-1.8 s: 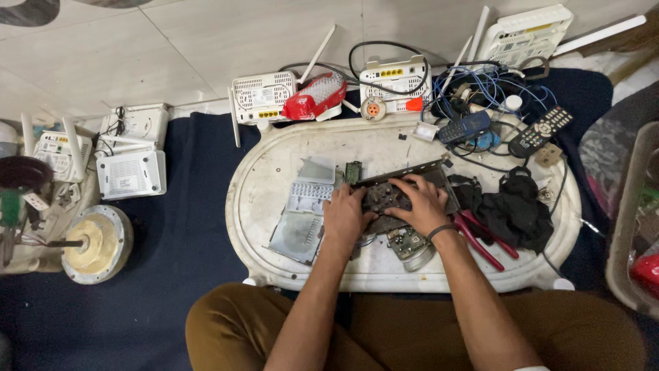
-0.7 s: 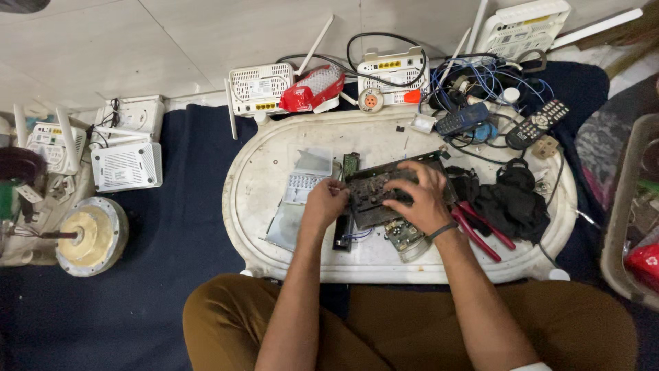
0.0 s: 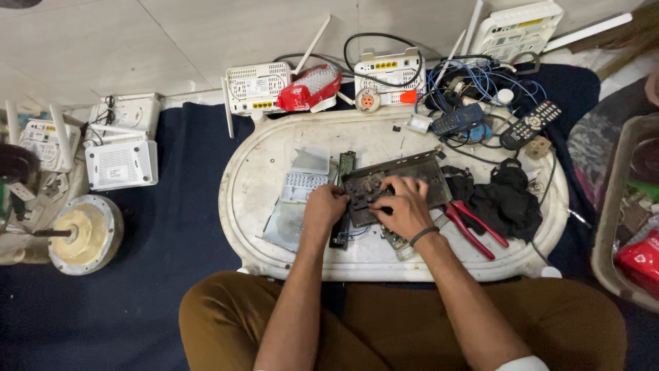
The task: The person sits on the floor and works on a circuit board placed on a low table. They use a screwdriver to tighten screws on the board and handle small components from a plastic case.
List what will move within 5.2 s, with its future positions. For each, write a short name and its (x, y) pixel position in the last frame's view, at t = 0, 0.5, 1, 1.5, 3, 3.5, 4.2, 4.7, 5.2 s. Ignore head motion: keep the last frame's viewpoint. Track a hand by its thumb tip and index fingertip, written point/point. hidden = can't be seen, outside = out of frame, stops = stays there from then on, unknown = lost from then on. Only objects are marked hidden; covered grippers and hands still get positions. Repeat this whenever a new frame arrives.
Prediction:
left hand: (347, 197)/(340, 193) (342, 191)/(338, 189) (360, 202)/(341, 189) (359, 202)/(339, 186) (349, 208)/(337, 186) (353, 213)/(338, 186) (352, 207)/(338, 185) (358, 204)/(340, 172) (375, 201)/(369, 168)
right hand: (374, 213)/(377, 209) (392, 204)/(396, 178) (390, 202)/(398, 179) (389, 206)/(398, 188) (384, 210)/(388, 184) (382, 208)/(396, 165) (380, 209)/(390, 169) (386, 205)/(388, 186) (403, 209)/(405, 184)

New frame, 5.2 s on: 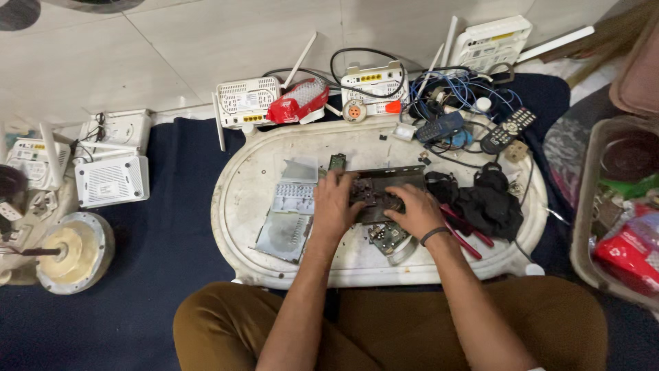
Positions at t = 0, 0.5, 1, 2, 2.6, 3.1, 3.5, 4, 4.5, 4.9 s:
green circuit board with ribbon cable: (387, 237) (387, 237) (387, 237) (396, 217) (421, 186) (413, 188) (407, 186) (397, 194) (397, 192) (401, 189)
left hand: (361, 207)/(354, 175) (378, 208)/(384, 177) (362, 197)/(365, 191) (376, 216)/(363, 209) (370, 213)/(370, 205) (367, 213)/(376, 205) (370, 210)/(376, 206) stops
right hand: (388, 214)/(390, 190) (390, 211)/(388, 189) (384, 252)/(381, 231) (396, 237)/(395, 202) (446, 185)/(441, 166) (435, 186)/(425, 178) (399, 205)/(405, 193) (391, 214)/(391, 195) (392, 212)/(404, 180) (393, 207)/(406, 179)

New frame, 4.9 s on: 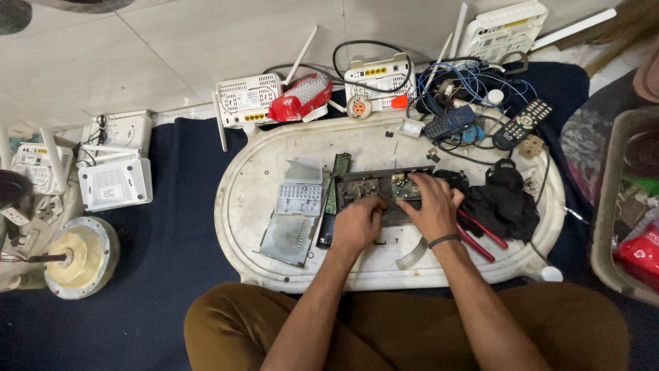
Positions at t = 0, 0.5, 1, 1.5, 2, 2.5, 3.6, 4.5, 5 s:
left hand: (377, 211)/(382, 205) (377, 211)/(382, 206) (376, 208)/(382, 204) (376, 208)/(382, 204) (376, 207)/(381, 204) (376, 209)/(382, 204) (376, 210)/(382, 206) (387, 204)/(382, 200) (391, 215)/(392, 175)
right hand: (399, 204)/(411, 175) (399, 203)/(409, 188) (402, 203)/(399, 197) (403, 202)/(397, 195) (403, 202)/(398, 195) (403, 201)/(398, 194) (405, 198)/(403, 191) (405, 200)/(416, 169) (411, 205)/(422, 185)

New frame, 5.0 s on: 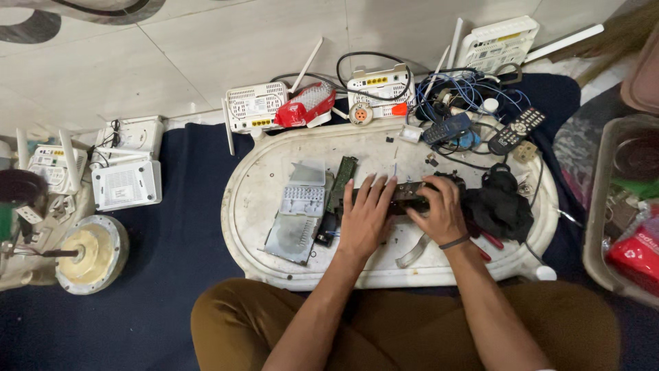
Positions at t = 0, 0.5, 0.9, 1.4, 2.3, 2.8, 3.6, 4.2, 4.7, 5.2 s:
dark metal chassis tray: (397, 199) (394, 202) (387, 205) (382, 206) (390, 200) (385, 199) (388, 210) stops
left hand: (391, 217)/(393, 179) (405, 230)/(402, 220) (411, 220)/(405, 215) (398, 207)/(405, 216) (388, 201)/(400, 213) (387, 204)/(399, 211) (401, 209)/(410, 213) (369, 192)/(371, 179) (299, 179)/(295, 171) (277, 181)/(273, 176)
right hand: (410, 210)/(421, 190) (414, 212)/(420, 196) (410, 209)/(423, 198) (412, 211)/(420, 199) (412, 211)/(422, 194) (426, 199)/(418, 188) (421, 193)/(420, 182) (393, 197)/(392, 186) (306, 182)/(306, 175) (288, 183)/(288, 178)

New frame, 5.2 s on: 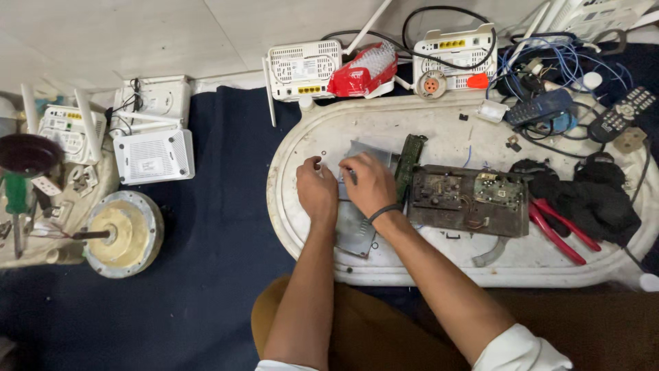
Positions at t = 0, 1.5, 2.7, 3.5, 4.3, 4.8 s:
left hand: (324, 166)/(317, 158) (331, 162)/(327, 162) (336, 169)/(334, 166) (367, 166)/(365, 158) (452, 196)/(451, 190) (448, 193)/(447, 189)
right hand: (343, 170)/(343, 164) (340, 171)/(339, 165) (345, 176)/(343, 171) (377, 178)/(375, 169) (472, 203)/(472, 190) (487, 190)/(489, 183)

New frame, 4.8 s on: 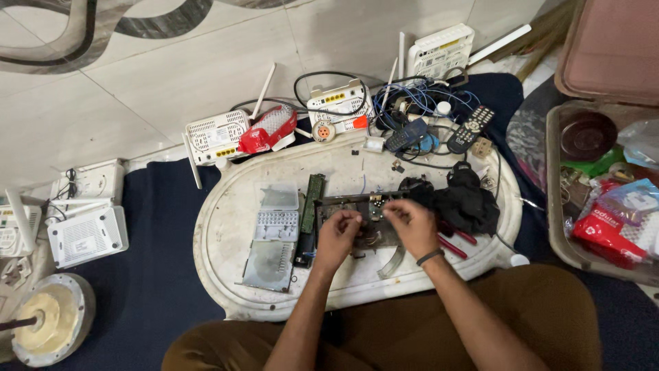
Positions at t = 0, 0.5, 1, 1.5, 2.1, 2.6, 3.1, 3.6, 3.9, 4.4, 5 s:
dark metal chassis tray: (364, 220) (365, 220) (362, 218) (356, 216) (349, 219) (351, 222) stops
left hand: (359, 219)/(360, 216) (379, 228)/(381, 223) (371, 218)/(377, 216) (350, 207)/(371, 219) (362, 212)/(369, 215) (358, 218)/(369, 214) (352, 218)/(368, 212) (355, 219)/(369, 213) (358, 220)/(369, 215) stops
right hand: (385, 212)/(387, 206) (401, 199)/(404, 194) (404, 194)/(404, 190) (410, 197)/(413, 193) (405, 197)/(408, 193) (391, 202)/(393, 197) (389, 203)/(388, 198) (389, 203)/(388, 197) (387, 203)/(385, 197) stops

